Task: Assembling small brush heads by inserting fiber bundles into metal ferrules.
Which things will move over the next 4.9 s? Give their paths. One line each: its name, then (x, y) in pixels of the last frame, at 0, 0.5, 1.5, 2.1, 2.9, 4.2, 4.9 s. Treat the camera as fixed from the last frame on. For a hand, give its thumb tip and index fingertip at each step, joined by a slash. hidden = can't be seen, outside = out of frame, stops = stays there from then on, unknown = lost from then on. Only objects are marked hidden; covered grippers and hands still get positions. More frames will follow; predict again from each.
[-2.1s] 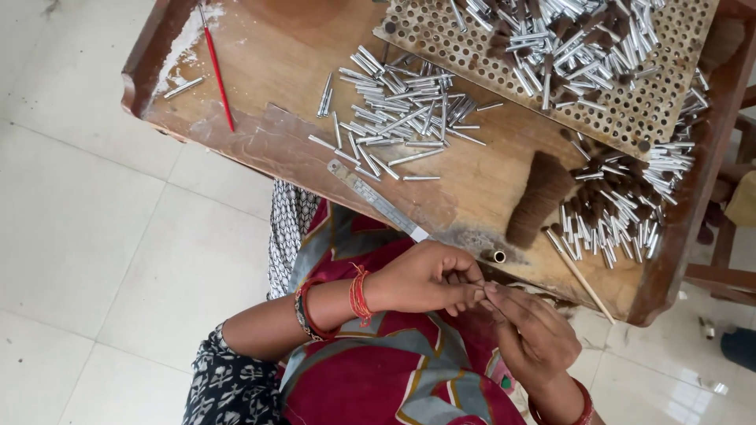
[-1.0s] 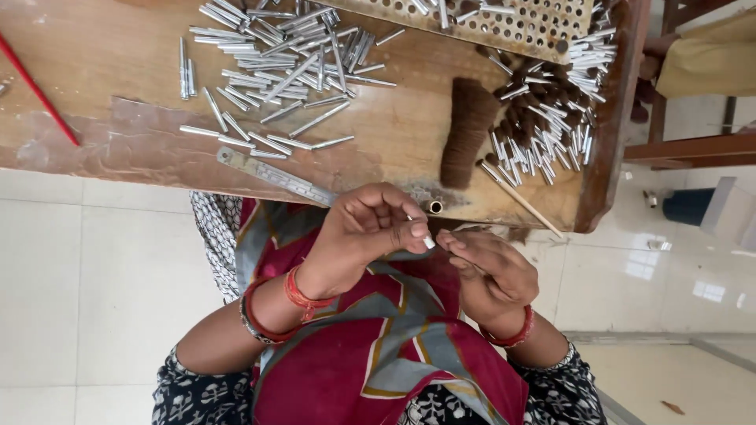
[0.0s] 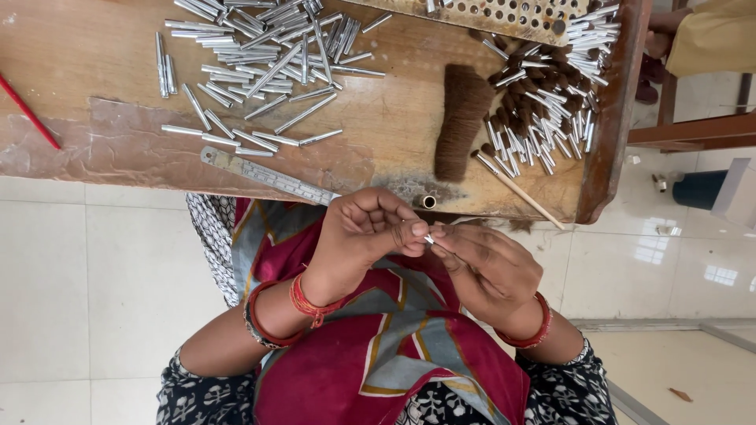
silver metal ferrule: (426, 237) (429, 238) (432, 238) (432, 235) (398, 178) (429, 202) (441, 225)
thin wooden stick: (521, 192) (521, 192) (521, 192) (521, 192) (508, 215) (517, 223) (524, 189)
left hand: (414, 227)/(412, 219) (415, 232)/(413, 222) (416, 235)/(414, 226) (416, 235)/(413, 224) (395, 182)/(397, 167) (426, 218)/(427, 200) (435, 235)/(437, 219)
right hand: (439, 245)/(442, 230) (441, 247)/(440, 226) (441, 252)/(448, 229) (431, 254)/(451, 222) (507, 217)/(513, 203) (497, 197)/(503, 181) (448, 224)/(453, 217)

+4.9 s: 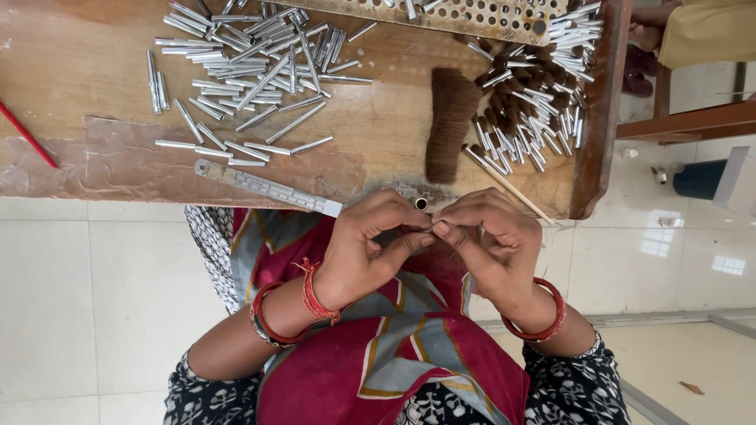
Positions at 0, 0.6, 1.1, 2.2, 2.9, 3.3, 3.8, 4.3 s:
silver metal ferrule: (431, 229) (427, 226) (389, 235) (364, 224) (405, 234) (422, 240) hidden hidden
left hand: (426, 240)/(426, 224) (421, 243)/(417, 223) (343, 253)/(346, 232) (318, 234)/(322, 208) (405, 250)/(401, 238) (422, 254)/(419, 244) (448, 146)/(465, 85) (444, 171)/(474, 111)
right hand: (438, 228)/(442, 221) (433, 231)/(436, 218) (396, 242)/(394, 230) (381, 238)/(367, 224) (420, 237)/(415, 224) (430, 237)/(433, 235) (525, 178)/(522, 159) (481, 207)/(454, 190)

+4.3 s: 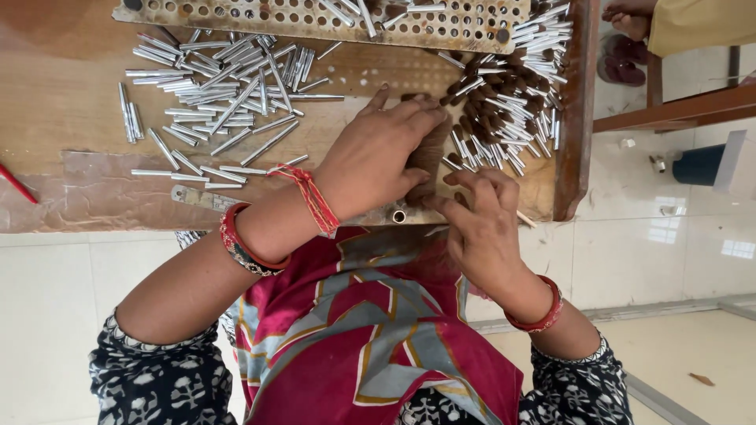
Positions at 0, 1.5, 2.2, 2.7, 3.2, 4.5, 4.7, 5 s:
small brown fiber tuft: hidden (427, 209) (416, 212) (407, 249) (404, 252) (415, 224) (413, 227) (404, 215)
left hand: (419, 179)/(441, 119) (420, 178)/(439, 90) (387, 202)/(378, 144) (396, 261)/(397, 247) (406, 261)/(405, 262) (399, 234)/(400, 188) (392, 237)/(393, 180) (390, 234)/(391, 176)
right hand: (458, 211)/(429, 196) (439, 218)/(429, 208) (433, 235)/(421, 212) (417, 257)/(415, 245) (415, 265)/(409, 251) (415, 243)/(419, 213) (414, 244)/(418, 212) (409, 227)/(410, 206)

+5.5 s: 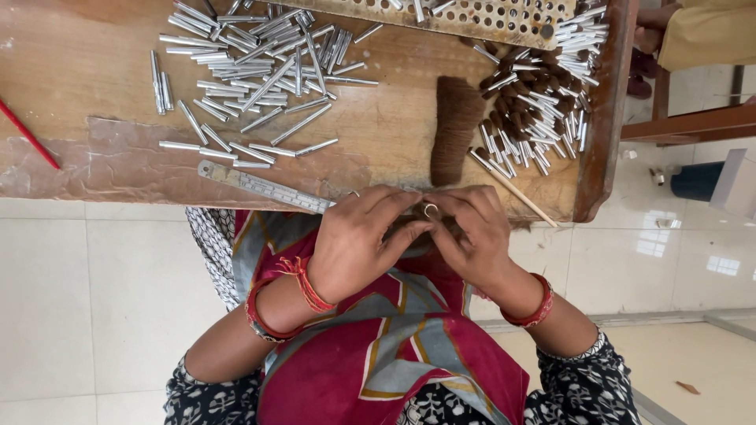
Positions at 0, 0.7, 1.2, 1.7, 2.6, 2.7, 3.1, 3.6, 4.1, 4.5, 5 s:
silver metal ferrule: (250, 164) (250, 164) (250, 164) (250, 164) (250, 164) (250, 164) (250, 164) (327, 192) (409, 222) (433, 242) (425, 234)
small brass cup: (431, 210) (427, 204) (424, 206) (425, 196) stops
small brown fiber tuft: (432, 211) (428, 205) (425, 203) (438, 224) (421, 243) (424, 242) (411, 246) (417, 242) (421, 225) (439, 245) (430, 236)
left hand: (424, 225)/(414, 197) (417, 218)/(414, 200) (416, 219)/(413, 202) (422, 239)/(424, 224) (410, 240)/(412, 240) (410, 241)/(412, 242) (408, 252)/(409, 252) (224, 154)/(224, 155) (397, 240)/(418, 216) (413, 229)/(412, 222) (411, 226)/(408, 218)
right hand: (433, 215)/(432, 192) (435, 223)/(429, 192) (427, 214)/(426, 196) (453, 229)/(448, 222) (436, 250)/(430, 222) (432, 254)/(427, 226) (426, 250)/(419, 237) (439, 241)/(424, 229) (450, 235)/(442, 227) (446, 245)/(450, 238) (436, 240)/(438, 227)

